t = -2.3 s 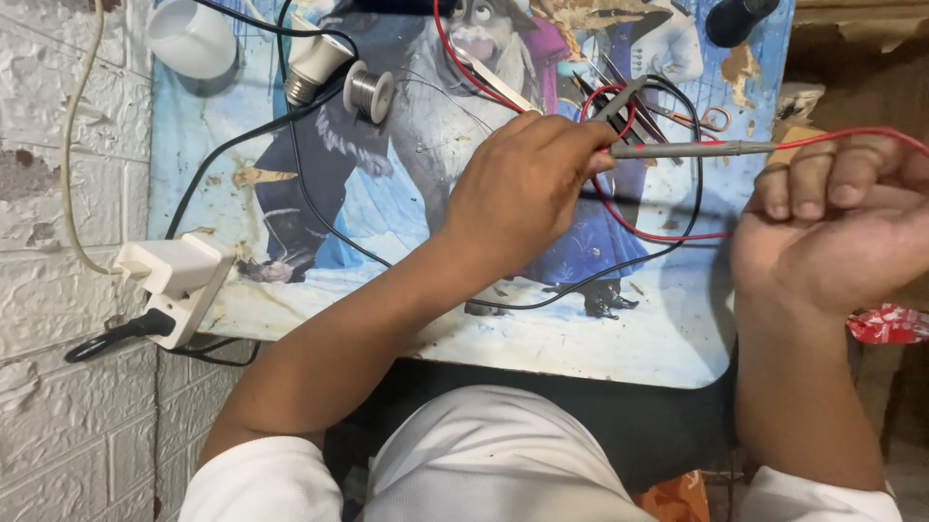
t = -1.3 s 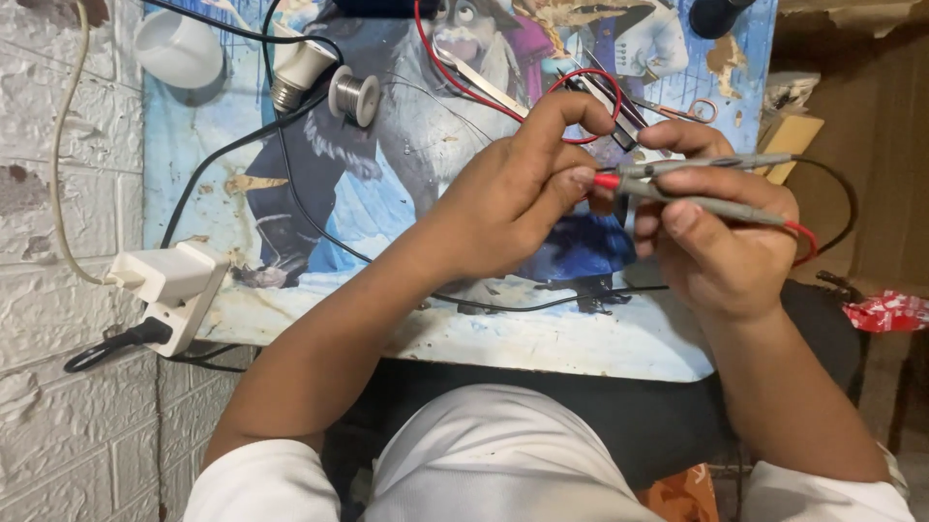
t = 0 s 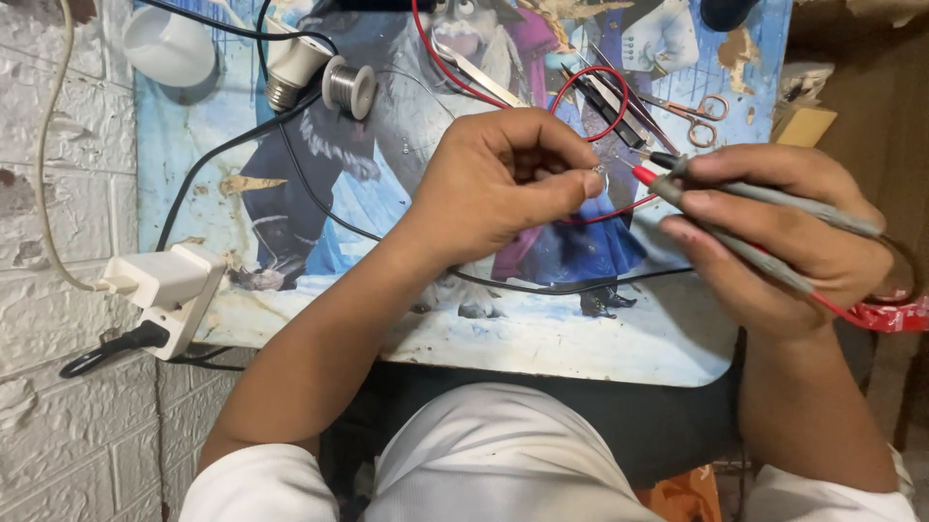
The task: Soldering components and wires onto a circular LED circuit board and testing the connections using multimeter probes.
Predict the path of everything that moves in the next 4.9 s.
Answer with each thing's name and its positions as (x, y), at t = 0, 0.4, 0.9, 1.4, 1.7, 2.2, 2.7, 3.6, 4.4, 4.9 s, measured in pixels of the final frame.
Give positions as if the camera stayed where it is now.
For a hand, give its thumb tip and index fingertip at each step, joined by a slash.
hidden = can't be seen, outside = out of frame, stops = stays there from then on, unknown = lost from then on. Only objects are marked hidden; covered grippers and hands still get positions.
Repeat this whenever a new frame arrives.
grey multimeter probe with red tip: (718, 231) (705, 263) (680, 271) stops
grey multimeter probe with black tip: (758, 194) (759, 227) (732, 247) stops
small round electronic component: (598, 170) (600, 151) (613, 173) stops
left hand: (599, 186)/(594, 169) (597, 170)/(616, 135) (610, 191)/(628, 160) (613, 197)/(627, 166) stops
right hand: (662, 219)/(687, 196) (659, 253)/(702, 233) (645, 259)/(669, 252) (655, 262)/(680, 255) stops

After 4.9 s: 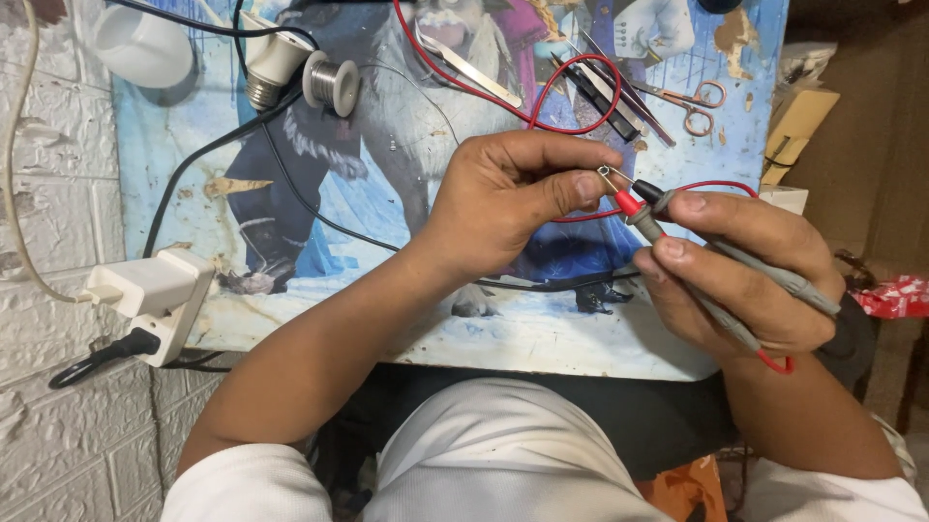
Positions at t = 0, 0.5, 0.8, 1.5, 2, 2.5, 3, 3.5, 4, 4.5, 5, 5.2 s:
grey multimeter probe with red tip: (682, 267) (696, 269) (688, 272) (689, 269) (691, 274) (688, 273) (685, 271) (680, 272) (686, 274) (688, 276) (674, 282) (697, 289)
grey multimeter probe with black tip: (730, 245) (748, 245) (737, 249) (732, 246) (735, 252) (732, 249) (729, 248) (725, 249) (734, 250) (735, 254) (708, 244) (729, 250)
left hand: (601, 186)/(615, 158) (588, 169)/(619, 169) (591, 173)/(621, 185) (592, 175)/(620, 188) (590, 172)/(618, 184) (591, 174)/(620, 186) (590, 175)/(619, 186) (590, 175)/(620, 186) (591, 177)/(619, 190) (579, 164)/(610, 173) (588, 175)/(616, 167) (580, 166)/(611, 163)
right hand: (651, 250)/(671, 247) (659, 253)/(687, 247) (652, 262)/(675, 250) (654, 259)/(674, 247) (657, 263)/(678, 251) (651, 262)/(674, 248) (650, 262)/(672, 247) (642, 265)/(669, 251) (648, 268)/(677, 252) (647, 271)/(677, 254) (617, 266)/(646, 245) (635, 264)/(669, 247)

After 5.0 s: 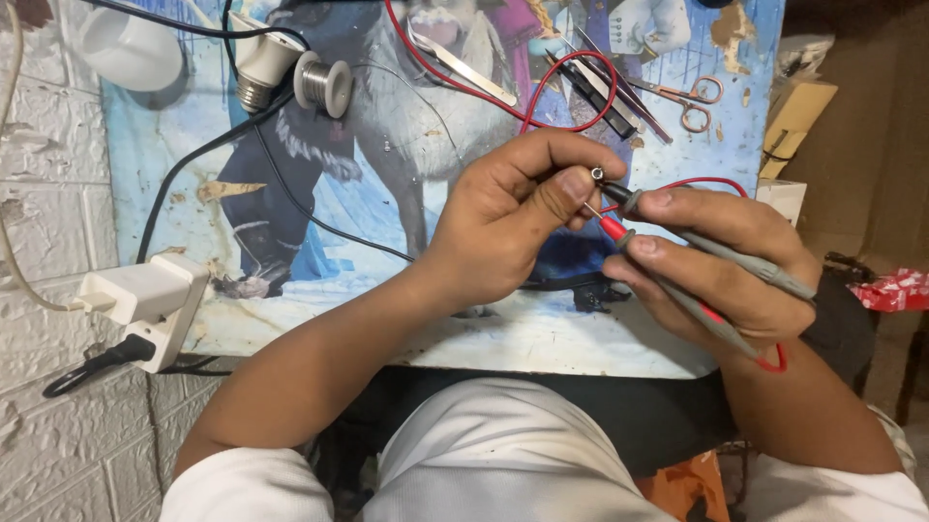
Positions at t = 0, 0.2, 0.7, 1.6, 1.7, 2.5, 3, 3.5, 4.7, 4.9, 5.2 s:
grey multimeter probe with red tip: (672, 281) (695, 288) (694, 293) (688, 294) (688, 294) (686, 295) (688, 297) (688, 299) (698, 300) stops
grey multimeter probe with black tip: (705, 242) (727, 249) (729, 255) (734, 263) (733, 262) (738, 265) (741, 270) (741, 274) (754, 268) (750, 267) (748, 258)
small round electronic component: (597, 174) (587, 159) (602, 187) (606, 192) (605, 192) (607, 197) stops
left hand: (583, 174)/(612, 165) (576, 165)/(607, 161) (594, 184)/(627, 182) (595, 189)/(627, 190) (595, 189)/(627, 190) (599, 195)/(627, 195) (600, 196)/(631, 197) stops
right hand: (615, 265)/(643, 244) (632, 263)/(666, 246) (637, 271)/(673, 256) (626, 252)/(664, 260) (628, 252)/(664, 257) (628, 250)/(665, 258) (624, 250)/(669, 262) (623, 254)/(670, 266) (641, 253)/(674, 261) (636, 247)/(672, 259) (635, 241)/(674, 259)

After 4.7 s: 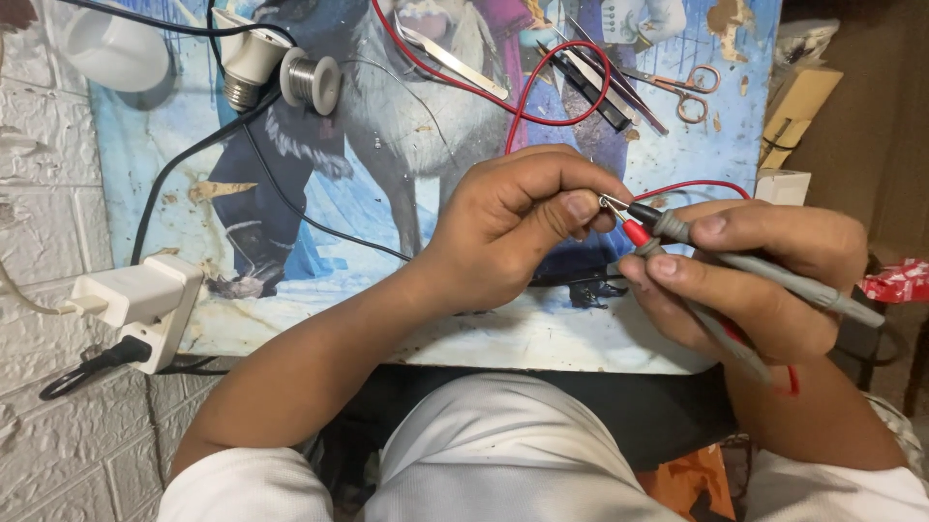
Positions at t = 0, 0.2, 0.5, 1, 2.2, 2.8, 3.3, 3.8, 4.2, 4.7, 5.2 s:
small round electronic component: (604, 200) (603, 200) (600, 199) (602, 200) (605, 200) (603, 201) (597, 183) (602, 192) stops
left hand: (594, 198)/(624, 199) (595, 198)/(625, 199) (591, 197)/(624, 197) (593, 195)/(628, 196) (594, 197)/(625, 197) (593, 197)/(623, 200) (589, 197)/(602, 170) (597, 206)/(604, 175) stops
right hand: (633, 249)/(666, 257) (628, 243)/(664, 255) (627, 237)/(666, 255) (620, 234)/(664, 256) (620, 241)/(670, 262) (622, 238)/(671, 262) (624, 252)/(680, 274) (631, 250)/(687, 267) (629, 250)/(687, 267) (629, 248)/(684, 261) (626, 250)/(676, 264)

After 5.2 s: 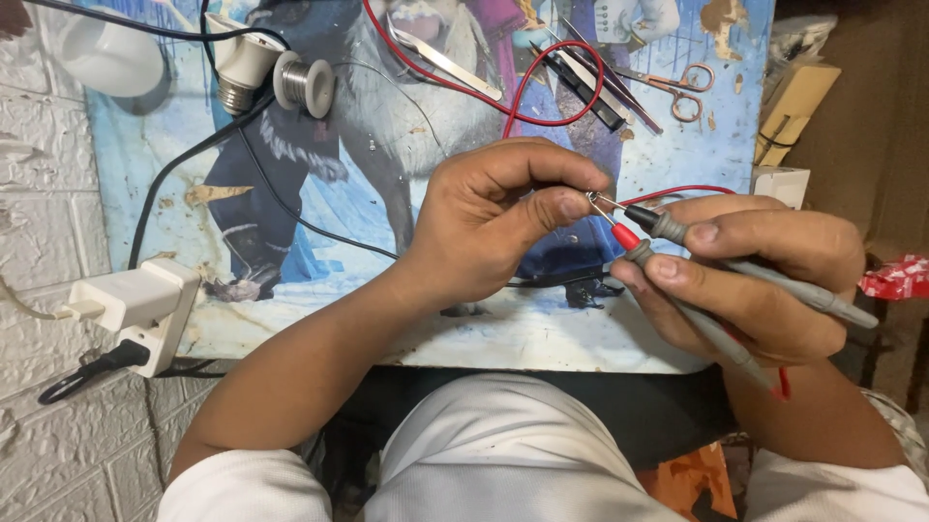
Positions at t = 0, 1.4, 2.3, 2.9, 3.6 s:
right hand: (620, 249)/(669, 263) (625, 246)/(675, 251) (612, 246)/(654, 253) stops

